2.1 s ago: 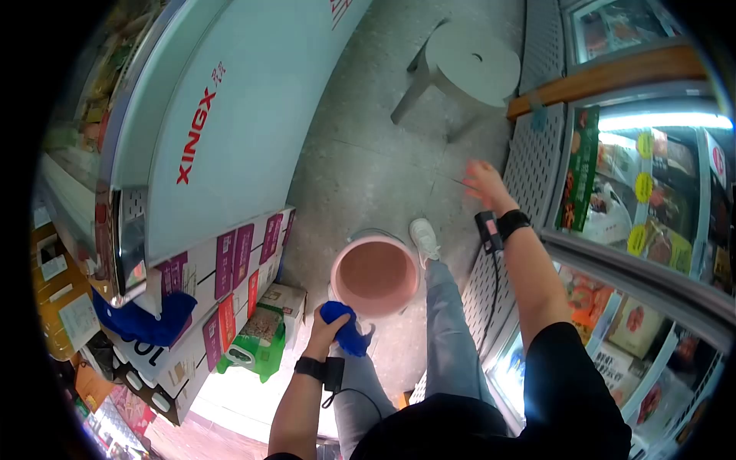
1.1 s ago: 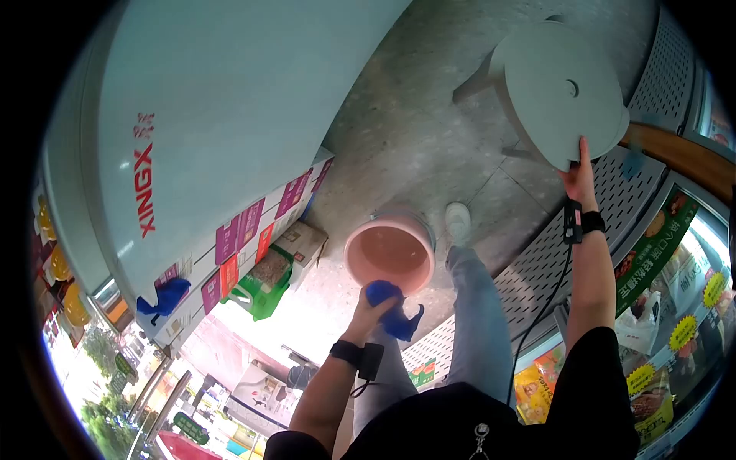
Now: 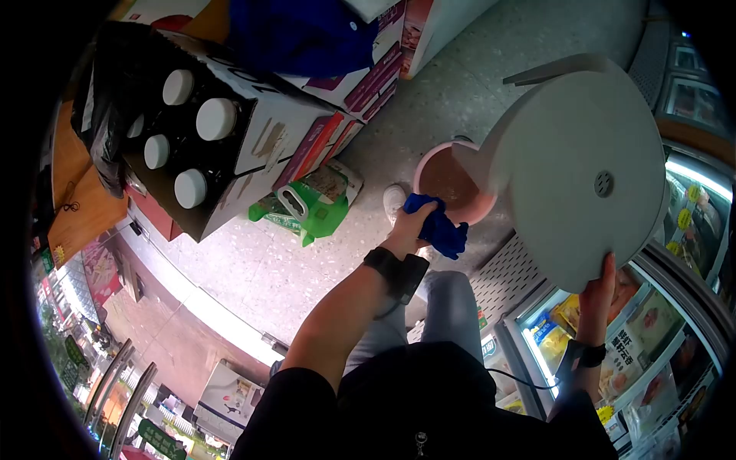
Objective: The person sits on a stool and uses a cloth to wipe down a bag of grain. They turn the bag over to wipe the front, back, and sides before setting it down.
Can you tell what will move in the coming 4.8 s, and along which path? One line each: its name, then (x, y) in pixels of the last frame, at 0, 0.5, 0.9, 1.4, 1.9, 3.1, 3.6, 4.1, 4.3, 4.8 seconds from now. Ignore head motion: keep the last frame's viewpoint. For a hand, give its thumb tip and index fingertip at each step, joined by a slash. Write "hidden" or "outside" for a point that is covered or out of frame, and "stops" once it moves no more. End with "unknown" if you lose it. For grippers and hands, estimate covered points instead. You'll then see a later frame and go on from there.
gray plastic stool: (581, 182) (478, 293) (364, 350) (272, 359) (224, 327) (211, 272) (214, 281) (250, 308) (261, 305) (261, 305)
blue cloth: (438, 227) (392, 288) (330, 337) (261, 347) (220, 333) (191, 291) (192, 287) (207, 300) (225, 294) (260, 305)
left hand: (433, 200)/(434, 201) (384, 271)/(376, 261) (332, 337)/(335, 318) (253, 334)/(260, 329) (217, 333)/(217, 316) (183, 281)/(183, 276) (189, 272)/(194, 270) (210, 294)/(219, 292) (225, 285)/(233, 281) (243, 290)/(252, 287)
right hand: (611, 254)/(598, 235) (515, 347)/(511, 327) (405, 385)/(410, 368) (306, 390)/(312, 379) (250, 356)/(256, 346) (226, 275)/(243, 263) (221, 262)/(227, 250) (263, 316)/(267, 306) (250, 295)/(258, 289) (245, 297)/(257, 285)

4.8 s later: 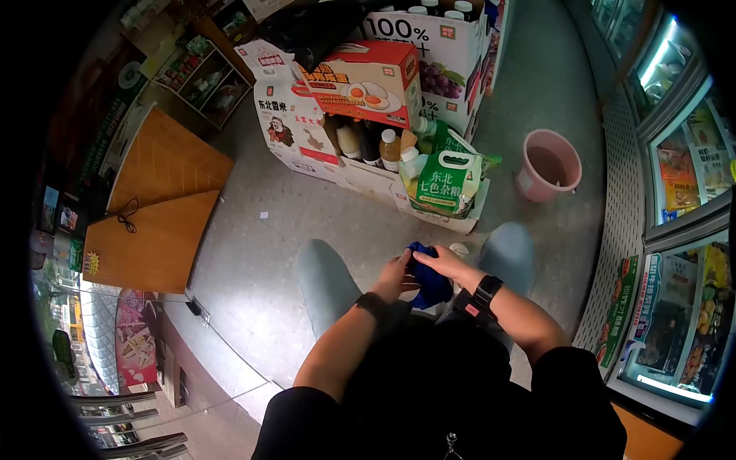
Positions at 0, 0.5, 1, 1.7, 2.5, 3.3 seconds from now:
blue cloth: (428, 276) (404, 264) (423, 239) (412, 233) (412, 240) (459, 235)
left hand: (408, 244)/(414, 254) (396, 244)/(399, 243) (403, 213)/(412, 219) (399, 216)/(413, 227) (412, 248)/(411, 228) (464, 263)/(469, 247)
right hand: (414, 248)/(421, 250) (419, 231)/(420, 241) (453, 196)/(446, 207) (408, 241)/(409, 232) (405, 232)/(407, 206) (432, 243)/(431, 227)

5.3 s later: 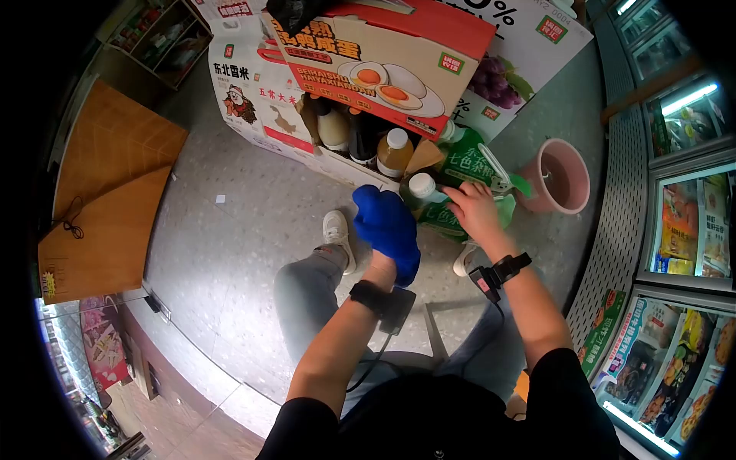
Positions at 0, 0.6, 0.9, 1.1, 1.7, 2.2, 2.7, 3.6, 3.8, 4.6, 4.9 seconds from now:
blue cloth: (386, 228) (418, 219) (414, 216) (410, 218) (423, 212) (354, 217) (378, 234) (422, 218) (423, 201) (440, 199) (430, 203)
green grain bag with white handle: (452, 209) (460, 214) (458, 214) (455, 215) (461, 218) (444, 209) (445, 207) (455, 205) (458, 204) (461, 194) (459, 198)
left hand: (411, 216)/(400, 210) (410, 193)/(398, 201) (403, 192)/(396, 198) (399, 193)/(398, 199) (422, 187)/(406, 189) (327, 210)/(352, 200) (398, 232)/(401, 223) (437, 218)/(421, 198) (435, 203)/(417, 181) (450, 201)/(427, 177) (441, 202)/(409, 183)
right hand: (451, 204)/(445, 187) (442, 230)/(442, 226) (446, 225)/(446, 223) (447, 222)/(447, 221) (447, 220)/(449, 220) (451, 194)/(456, 186) (450, 187)/(457, 175) (457, 182)/(464, 178) (458, 181)/(464, 179) (463, 180)/(465, 173) (462, 177)/(464, 172)

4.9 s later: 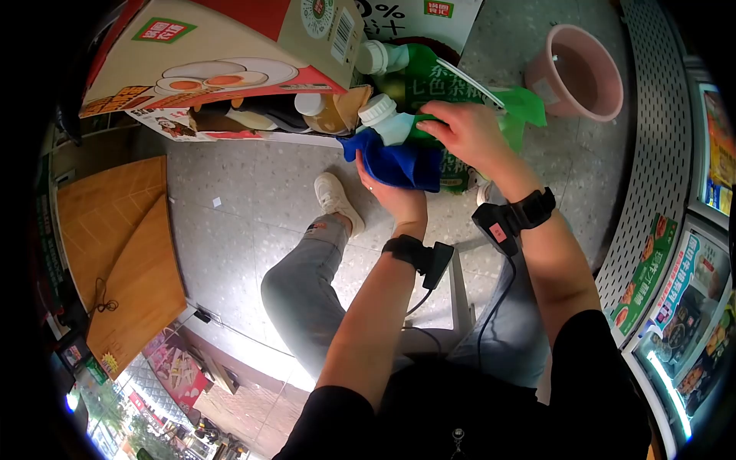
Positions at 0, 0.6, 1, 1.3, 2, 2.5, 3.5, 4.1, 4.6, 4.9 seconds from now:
blue cloth: (396, 161) (399, 139) (395, 151) (399, 153) (443, 179) (440, 167) (466, 196) (453, 186) (445, 178) (449, 176)
green grain bag with white handle: (430, 147) (442, 141) (439, 145) (462, 152) (462, 135) (447, 147) (442, 153) (451, 149) (446, 151) (445, 148)
left hand: (411, 153)/(356, 145) (423, 135)/(371, 123) (398, 157)/(372, 132) (410, 173)/(394, 146) (417, 126)/(432, 101) (420, 133)/(422, 123) (439, 126)/(436, 116) (441, 124)/(442, 115) (442, 125)/(439, 117) (441, 130)/(440, 121)
right hand: (421, 121)/(424, 109) (447, 119)/(439, 107) (447, 111)/(447, 99) (398, 195)/(416, 150) (468, 160)/(470, 137) (456, 136)/(472, 118) (467, 166)/(489, 158) (473, 148)/(457, 135) (470, 150)/(486, 133) (468, 148)/(483, 134)

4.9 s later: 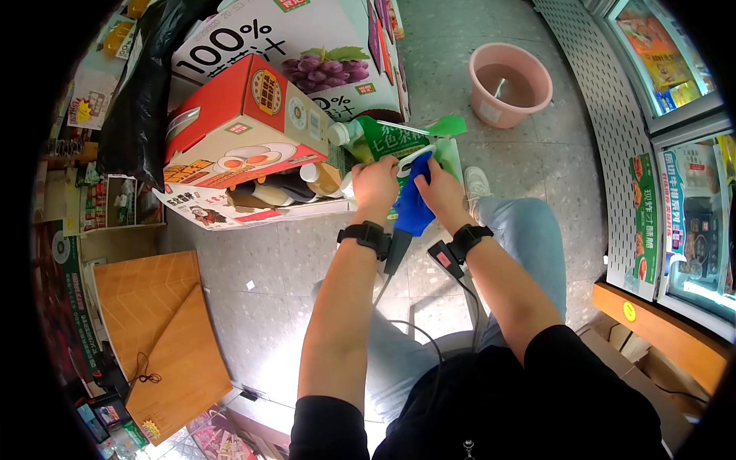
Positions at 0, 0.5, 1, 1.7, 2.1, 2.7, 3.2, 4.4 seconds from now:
blue cloth: (414, 197) (403, 179) (418, 187) (404, 218) (427, 196) (424, 187) (426, 192) (422, 204)
left hand: (394, 166)/(393, 161) (390, 169)/(390, 168) (393, 162)/(393, 162) (393, 163)/(394, 162) (388, 162)/(389, 158) (446, 174)/(425, 158) (423, 187)/(412, 172) (418, 206)/(408, 193)
right hand: (419, 172)/(427, 159) (399, 167)/(403, 148) (426, 157)/(433, 139) (411, 204)/(418, 189) (453, 167)/(463, 158) (451, 157)/(456, 148) (460, 157)/(465, 166) (460, 150)/(452, 151)

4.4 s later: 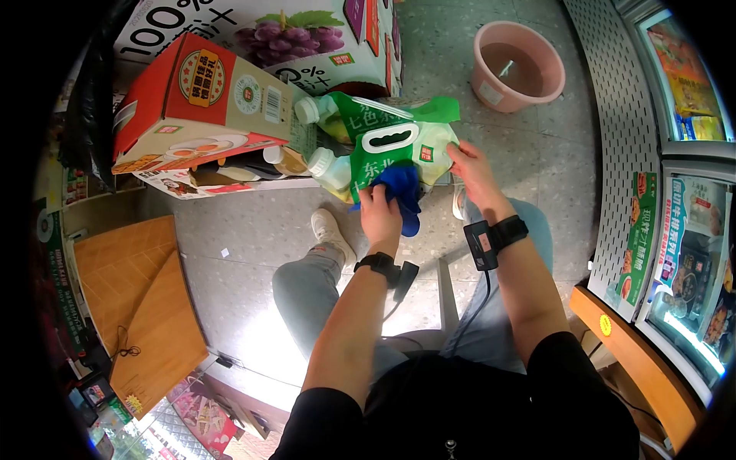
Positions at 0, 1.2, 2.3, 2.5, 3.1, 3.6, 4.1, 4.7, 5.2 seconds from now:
blue cloth: (399, 194) (396, 192) (424, 164) (422, 167) (414, 192) (390, 186) (411, 184) (416, 174) (417, 190)
green grain bag with white handle: (384, 159) (381, 157) (374, 163) (370, 164) (364, 168) (377, 174) (363, 159) (390, 165) (402, 172)
left hand: (394, 196)/(384, 181) (385, 194)/(380, 186) (419, 149)/(409, 137) (436, 155)/(415, 138) (411, 156)/(395, 159) (385, 138)/(379, 142) (396, 141)/(396, 153) (414, 139)/(437, 121) (418, 143)/(421, 139)
right hand: (449, 141)/(439, 139) (447, 134)/(442, 139) (451, 166)/(442, 159) (439, 172)/(436, 166) (438, 173)/(433, 168) (415, 163)/(418, 160) (431, 146)/(442, 134) (426, 181)/(446, 155) (433, 188)/(449, 174)

